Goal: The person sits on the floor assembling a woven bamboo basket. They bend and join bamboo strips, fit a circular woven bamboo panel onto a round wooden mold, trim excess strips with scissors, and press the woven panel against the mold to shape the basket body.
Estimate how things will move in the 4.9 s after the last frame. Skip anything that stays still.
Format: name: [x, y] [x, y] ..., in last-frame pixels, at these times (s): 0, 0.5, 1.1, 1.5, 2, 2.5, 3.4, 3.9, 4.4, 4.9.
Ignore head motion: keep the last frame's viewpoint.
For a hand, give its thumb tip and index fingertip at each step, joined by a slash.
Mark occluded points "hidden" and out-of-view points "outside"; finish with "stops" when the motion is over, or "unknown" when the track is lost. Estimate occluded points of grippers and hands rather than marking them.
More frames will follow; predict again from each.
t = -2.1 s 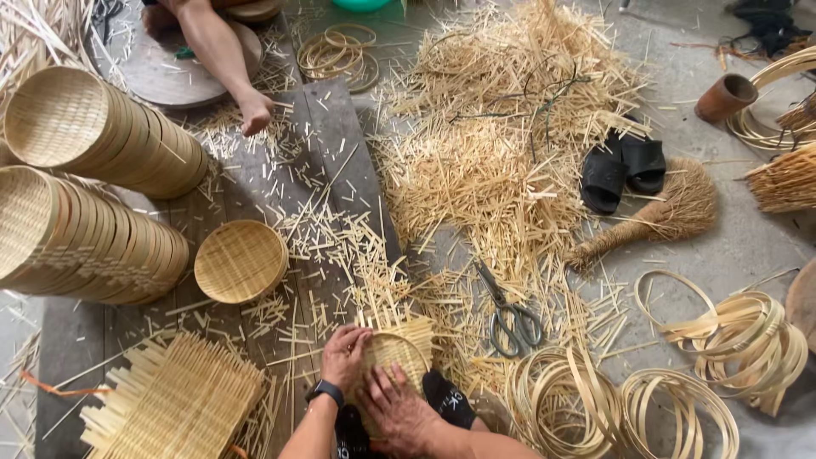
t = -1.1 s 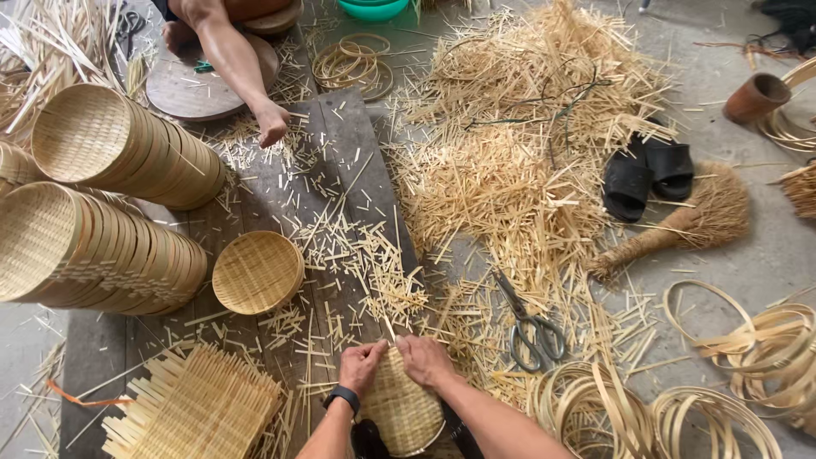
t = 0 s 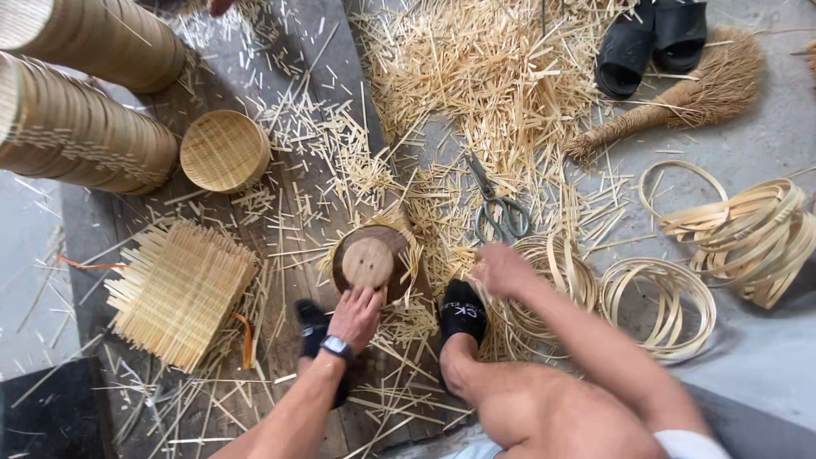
large metal scissors: [493, 201] [493, 201] [484, 237] [444, 236] [439, 231] [430, 230] stops
round dark wooden mold: [371, 263] [374, 260] [377, 259] [388, 262] [387, 266] [386, 260] [384, 259] [380, 257] [381, 258] [386, 263]
left hand: [378, 311]/[380, 294] [404, 257]/[365, 231] [406, 284]/[371, 232] [409, 282]/[377, 235] [397, 295]/[389, 237] [416, 275]/[370, 232] [405, 291]/[401, 236] [405, 290]/[392, 237] [416, 283]/[391, 234] [400, 304]/[412, 258]
right hand: [471, 270]/[479, 263] [511, 246]/[521, 236] [478, 255]/[500, 251] [474, 239]/[479, 235] [458, 235]/[471, 224] [456, 243]/[472, 225] [465, 229]/[471, 224] [468, 225]/[475, 223] [462, 227]/[473, 224] [450, 237]/[466, 219]

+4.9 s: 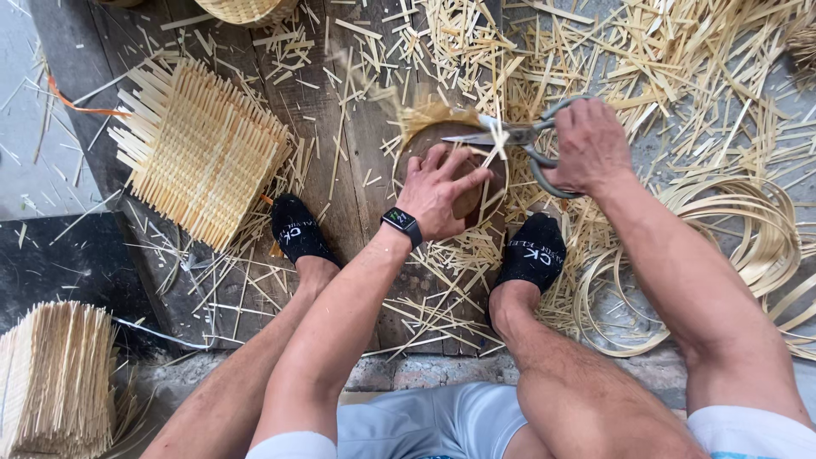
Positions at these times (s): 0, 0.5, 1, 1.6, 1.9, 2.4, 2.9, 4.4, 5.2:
large metal scissors: [527, 135] [520, 132] [520, 135] [616, 86] stops
round dark wooden mold: [450, 173] [457, 178] [456, 180] [464, 193] [464, 193] [463, 193] [466, 185] [550, 179] [580, 177]
round woven bamboo basket with rim: [447, 168] [458, 176] [459, 178] [465, 184] [471, 190] [466, 189] [468, 183] [408, 162] [427, 99]
left hand: [456, 228]/[486, 174] [475, 221]/[477, 150] [453, 229]/[489, 168] [440, 130]/[428, 127] [454, 136]/[441, 136] [404, 173]/[399, 171] [418, 194]/[416, 190] [361, 183]/[370, 168] [376, 149]/[400, 143]
right hand: [541, 150]/[574, 130] [555, 141]/[573, 129] [551, 133]/[573, 132] [514, 170]/[519, 157] [506, 170]/[512, 171] [511, 198]/[519, 191] [517, 185]/[517, 187] [599, 207]/[558, 164] [609, 201]/[599, 164]

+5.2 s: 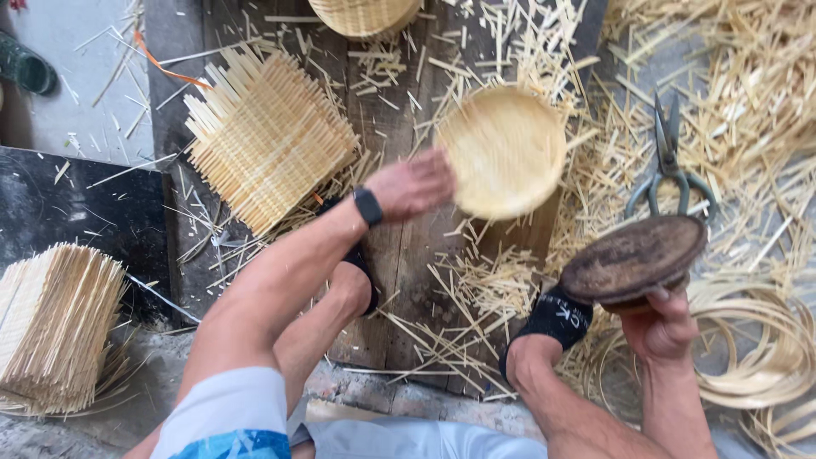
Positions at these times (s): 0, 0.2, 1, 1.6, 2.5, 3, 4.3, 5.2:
round dark wooden mold: [634, 261] [645, 266] [531, 214] [494, 205] hidden hidden hidden hidden
round woven bamboo basket with rim: [500, 152] outside outside stops
woven bamboo panel: [270, 136] [270, 136] [270, 136] [199, 133] [488, 217] [490, 229] stops
thin bamboo strip hoop: hidden hidden hidden hidden hidden hidden [599, 446] [528, 312]
left hand: [432, 181]/[456, 182] [380, 49]/[401, 30] [362, 134]/[330, 70] [239, 158]/[224, 120] [430, 217]/[420, 200] [376, 198]/[335, 175] [568, 299]/[560, 329] [453, 227]/[463, 251]
right hand: [654, 289]/[647, 252] [666, 294]/[657, 259] [556, 234]/[543, 209] [551, 235]/[548, 220] [531, 228]/[543, 222] [772, 356]/[812, 365] [588, 346]/[613, 351] [669, 266]/[607, 269]

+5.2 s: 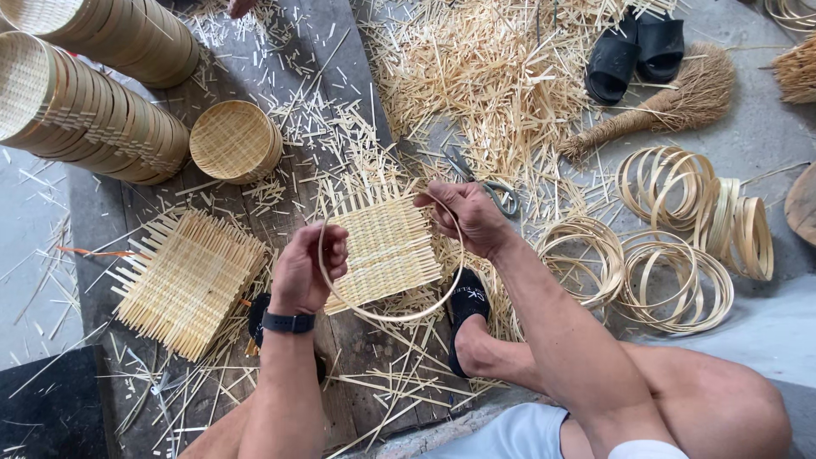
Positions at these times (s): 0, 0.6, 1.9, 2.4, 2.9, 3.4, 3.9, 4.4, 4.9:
left hand: [322, 224]/[336, 237] [334, 218]/[330, 239] [336, 261]/[330, 255] [337, 263]/[330, 260] [339, 262]/[334, 260] [336, 270]/[330, 267] [359, 225]/[359, 220] [363, 223]/[365, 226] [361, 222]/[354, 241]
right hand: [431, 185]/[415, 208] [416, 206]/[423, 238] [417, 235]/[417, 224] [412, 238]/[415, 232] [411, 241]/[415, 233] [408, 243]/[415, 240] [364, 301]/[356, 261] [377, 224]/[377, 212] [381, 210]/[389, 221]

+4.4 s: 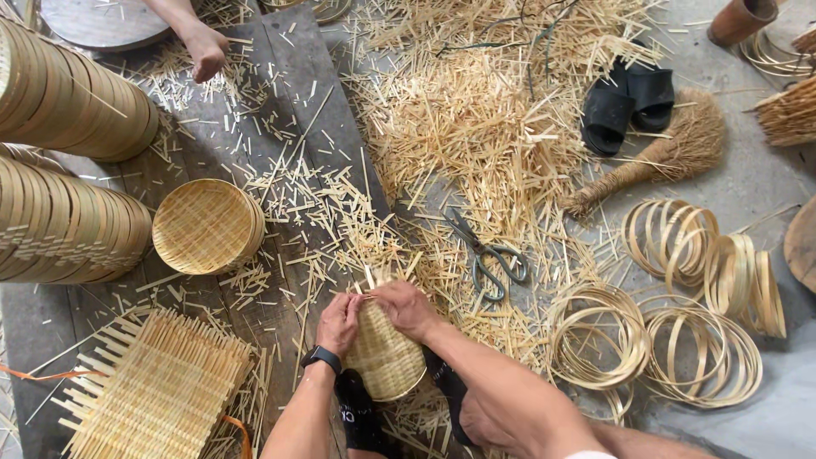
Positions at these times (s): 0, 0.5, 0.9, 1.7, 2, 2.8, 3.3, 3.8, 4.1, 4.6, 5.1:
large metal scissors: [482, 252] [482, 252] [482, 252] [482, 252] [482, 252] [480, 277] [483, 335] [468, 317] [463, 305] [459, 302] [451, 301]
round dark wooden mold: hidden hidden hidden [381, 343] [385, 340] [387, 342] [385, 336] [396, 331] stops
woven bamboo panel: [384, 347] [383, 346] [381, 349] [382, 341] [382, 339] [383, 338] [382, 333] [394, 329] stops
thin bamboo strip hoop: [384, 348] [383, 348] [381, 350] [382, 343] [385, 342] [385, 342] [385, 336] [396, 330] stops
left hand: [359, 297]/[360, 298] [357, 298]/[349, 315] [370, 310]/[360, 313] [385, 379]/[371, 357] [412, 346]/[373, 315] [409, 361]/[399, 319] [413, 343]/[360, 316] [426, 341]/[380, 305] [428, 350]/[394, 300] [434, 343]/[391, 298] [421, 361]/[413, 301]
right hand: [377, 304]/[376, 289] [380, 286]/[388, 294] [381, 290]/[390, 311] [481, 309]/[492, 290] [475, 308]/[495, 287] [482, 311]/[488, 298] [491, 363]/[496, 346] [484, 327]/[495, 319] [483, 306]/[490, 302] [474, 309]/[486, 292] [470, 297]/[479, 288]

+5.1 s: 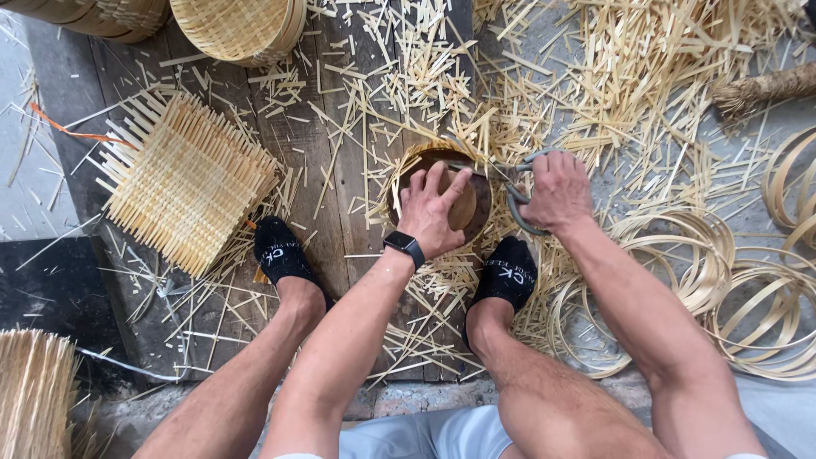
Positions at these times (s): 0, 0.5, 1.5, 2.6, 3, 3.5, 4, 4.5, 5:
large metal scissors: [513, 182] [513, 171] [507, 164] [516, 175] [514, 178] [524, 174] [556, 155] [566, 157] [566, 157]
round dark wooden mold: [441, 195] [436, 200] [432, 201] [431, 197] [436, 205] [437, 209] stops
woven bamboo panel: [440, 193] [435, 197] [431, 200] [431, 196] [436, 204] [437, 208] [438, 211] stops
thin bamboo strip hoop: [441, 194] [436, 199] [433, 200] [431, 196] [436, 204] [437, 208] [438, 211] stops
left hand: [454, 237]/[468, 169] [454, 244]/[466, 171] [431, 246]/[470, 196] [447, 234]/[442, 168] [441, 241]/[456, 177] [430, 248]/[470, 199] [438, 179]/[423, 149] [454, 163]/[440, 160] [397, 201]/[391, 196]
right hand: [534, 184]/[551, 176] [540, 172]/[550, 172] [517, 182]/[544, 168] [537, 180]/[551, 179] [536, 182]/[552, 182] [537, 189]/[560, 181] [555, 189]/[585, 170] [485, 203]/[489, 204] [485, 225]/[483, 221]

